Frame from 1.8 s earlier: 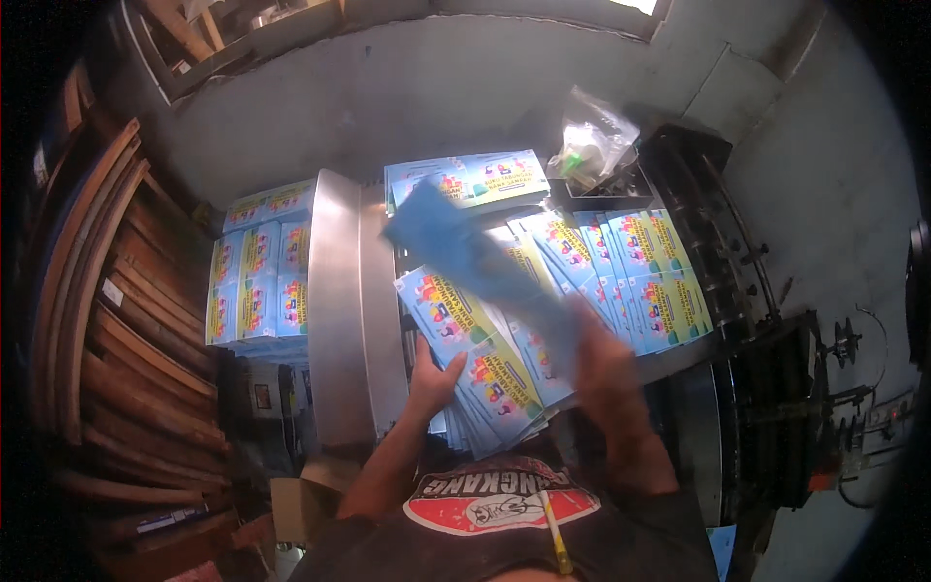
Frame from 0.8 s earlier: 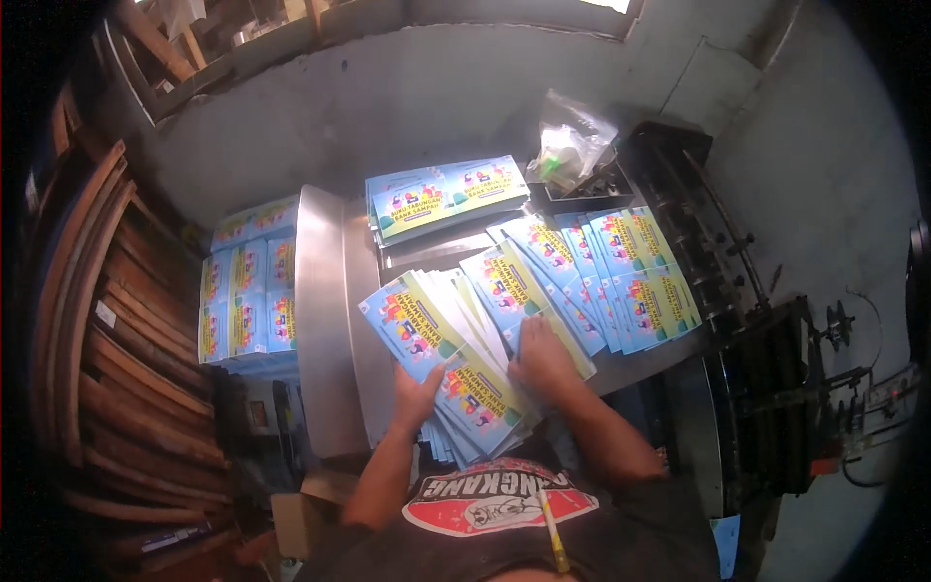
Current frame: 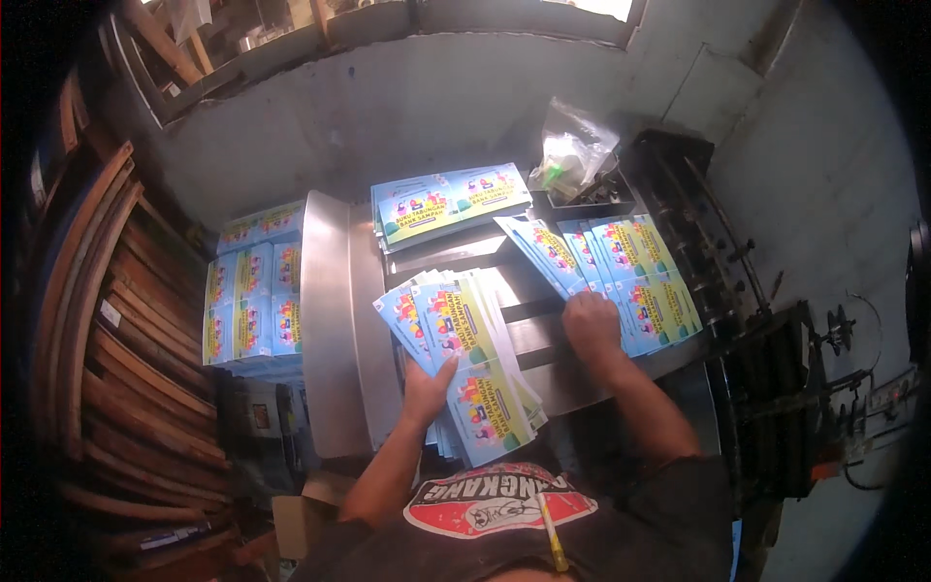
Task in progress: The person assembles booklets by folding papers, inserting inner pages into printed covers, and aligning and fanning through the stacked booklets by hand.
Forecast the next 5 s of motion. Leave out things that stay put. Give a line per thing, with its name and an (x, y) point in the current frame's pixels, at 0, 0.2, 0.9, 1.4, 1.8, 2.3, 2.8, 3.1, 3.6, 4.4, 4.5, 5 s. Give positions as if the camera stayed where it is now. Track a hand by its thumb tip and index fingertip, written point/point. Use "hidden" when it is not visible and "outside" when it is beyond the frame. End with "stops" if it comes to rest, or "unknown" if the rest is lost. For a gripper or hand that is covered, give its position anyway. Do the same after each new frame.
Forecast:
stack of blue booklets: (463, 364) (455, 368) (468, 359) (468, 362) (497, 353) (503, 351) (499, 351) (498, 351) (499, 349) (497, 347) (502, 343) (493, 351)
blue printed booklet: (564, 279) (483, 335) hidden hidden hidden hidden hidden hidden hidden hidden hidden hidden
blue printed booklet: hidden hidden hidden (613, 288) (585, 281) hidden hidden hidden hidden hidden hidden hidden
blue printed booklet: hidden hidden hidden hidden (627, 292) (582, 299) hidden hidden hidden hidden hidden hidden
blue printed booklet: hidden hidden hidden hidden hidden (642, 289) (638, 282) (609, 272) hidden hidden hidden hidden
blue printed booklet: hidden hidden hidden hidden hidden hidden hidden (648, 286) (575, 302) hidden hidden hidden
blue printed booklet: hidden hidden hidden hidden hidden hidden hidden hidden (641, 292) (642, 294) (648, 294) (533, 314)
left hand: (453, 358)/(441, 341) (456, 357)/(435, 338) (463, 359)/(435, 335) (459, 361)/(434, 340) (493, 353)/(467, 329) (494, 348)/(464, 324) (494, 350)/(462, 326) (493, 352)/(461, 327) (492, 351)/(463, 323) stops
right hand: (571, 311)/(576, 309) (502, 384)/(511, 382) (576, 310)/(583, 304) (586, 315)/(606, 301) (588, 310)/(592, 305) (574, 333)/(585, 307) (608, 316)/(627, 296) (613, 321)/(613, 303) (541, 377)/(551, 341) (611, 337)/(634, 311) (634, 327)/(649, 310) (550, 366)/(553, 356)

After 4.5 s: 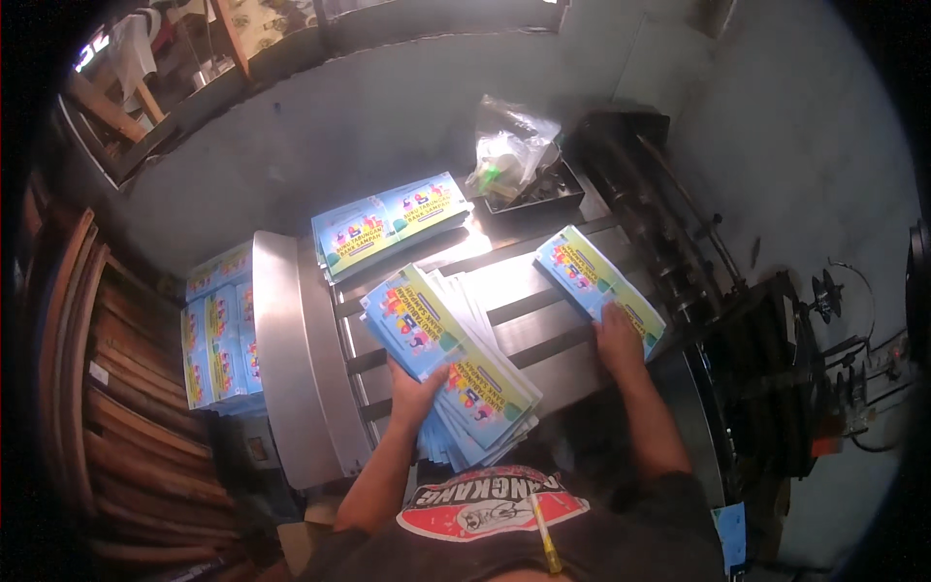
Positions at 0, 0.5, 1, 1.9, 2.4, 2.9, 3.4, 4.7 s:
stack of blue booklets: (451, 361) (443, 370) (453, 366) (467, 371) (483, 403) (491, 413) (493, 411) (494, 419)
blue printed booklet: (601, 288) (464, 336) hidden hidden hidden hidden hidden hidden
left hand: (444, 368)/(408, 342) (442, 370)/(403, 344) (443, 369)/(408, 346) (471, 396)/(460, 324) (503, 428)/(497, 371) (381, 416)/(402, 399) (354, 429)/(378, 393) (378, 422)/(395, 420)
right hand: (592, 324)/(608, 303) (499, 381)/(500, 370) (580, 313)/(584, 315) (581, 305)/(582, 282) (551, 412)/(527, 362) (601, 347)/(561, 334) (609, 356)/(564, 332) (559, 345)/(551, 357)

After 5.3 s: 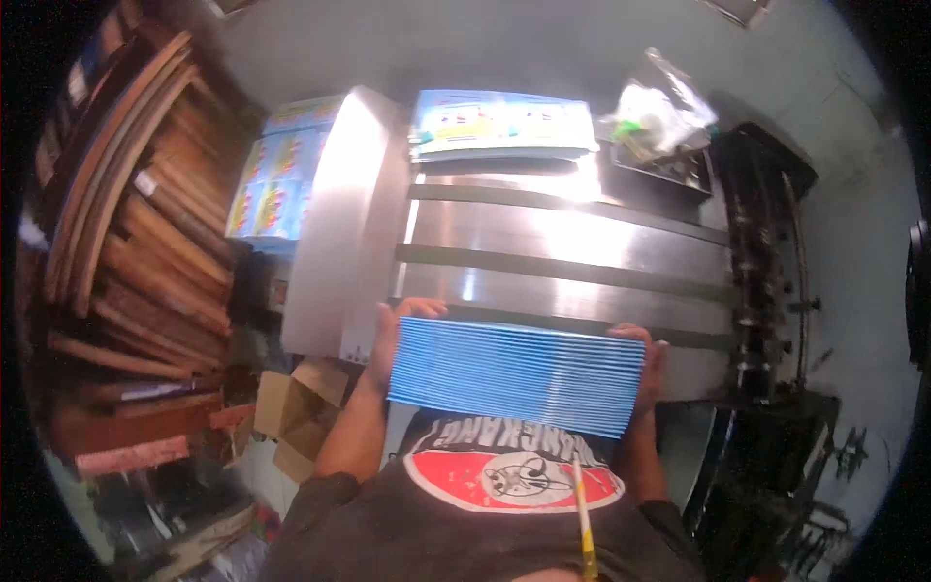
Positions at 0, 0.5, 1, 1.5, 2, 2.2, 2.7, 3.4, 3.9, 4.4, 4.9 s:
stack of blue booklets: (516, 374) (514, 374) (515, 370) (512, 368) (517, 348) (530, 346) (515, 333) (505, 335) (508, 329) (504, 312) (498, 322)
left hand: (380, 304)/(434, 321) (383, 303)/(423, 317) (399, 313)/(427, 328) (416, 405)/(395, 309) (419, 352)/(413, 318) (417, 348)/(411, 315) (403, 346)/(394, 310) (394, 336)/(392, 308) (400, 324)/(400, 302) (405, 318)/(402, 297) (424, 338)/(403, 282)
right hand: (666, 340)/(616, 339) (636, 344)/(613, 344) (656, 295)/(649, 283) (585, 428)/(626, 342) (622, 386)/(647, 324) (625, 354)/(630, 342) (612, 348)/(616, 345) (695, 285)/(705, 277) (652, 308)/(649, 278) (583, 372)/(611, 287) (561, 374)/(610, 306)

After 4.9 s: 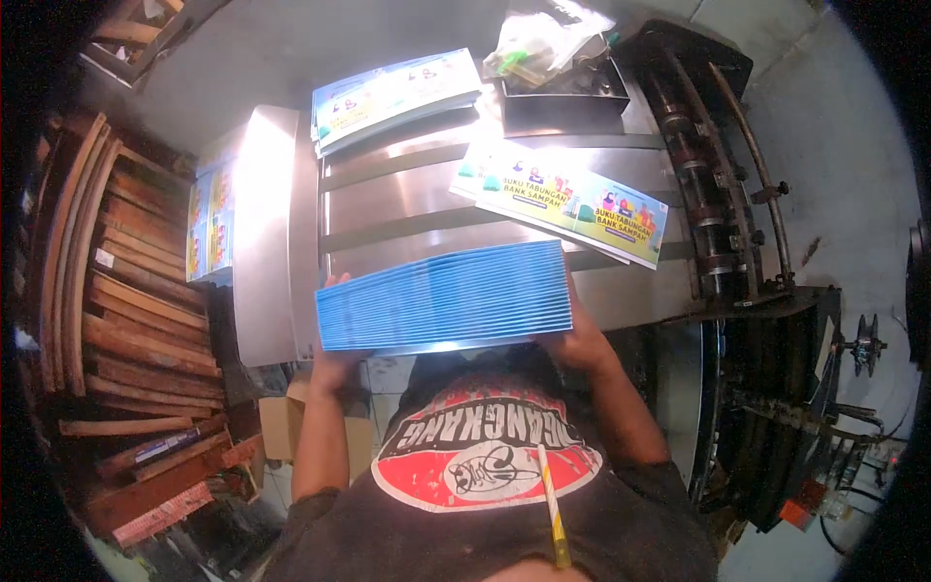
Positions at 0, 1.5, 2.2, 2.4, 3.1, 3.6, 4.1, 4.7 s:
left hand: (379, 332)/(343, 282) (373, 328)/(359, 293) (375, 327)/(357, 292) (365, 324)/(357, 298) (378, 321)/(360, 289) (364, 316)/(354, 294) (378, 318)/(340, 274) (376, 315)/(342, 274)
right hand: (523, 337)/(561, 250) (584, 278)/(585, 271) (536, 240)/(539, 239) (538, 241)/(541, 241) (638, 190)/(653, 163) (539, 341)/(562, 237) (519, 337)/(562, 242) (518, 332)/(561, 240)

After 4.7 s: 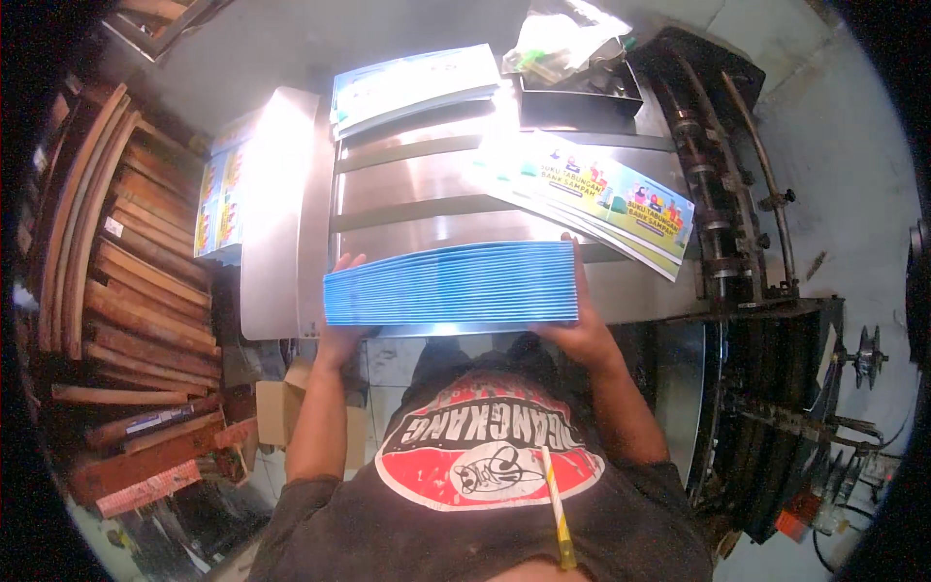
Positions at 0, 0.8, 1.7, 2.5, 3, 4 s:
stack of blue booklets: (452, 285) (459, 292) (447, 330) (439, 306) (455, 305) (410, 329)
left hand: (381, 302)/(349, 258) (392, 301)/(374, 262) (417, 295)/(412, 285) (428, 298)/(402, 290) (424, 306)/(395, 279) (368, 331)/(373, 283)
right hand: (526, 329)/(576, 236) (539, 328)/(579, 245) (380, 283)/(383, 226) (471, 263)/(478, 216) (525, 304)/(520, 248) (466, 353)/(451, 294)

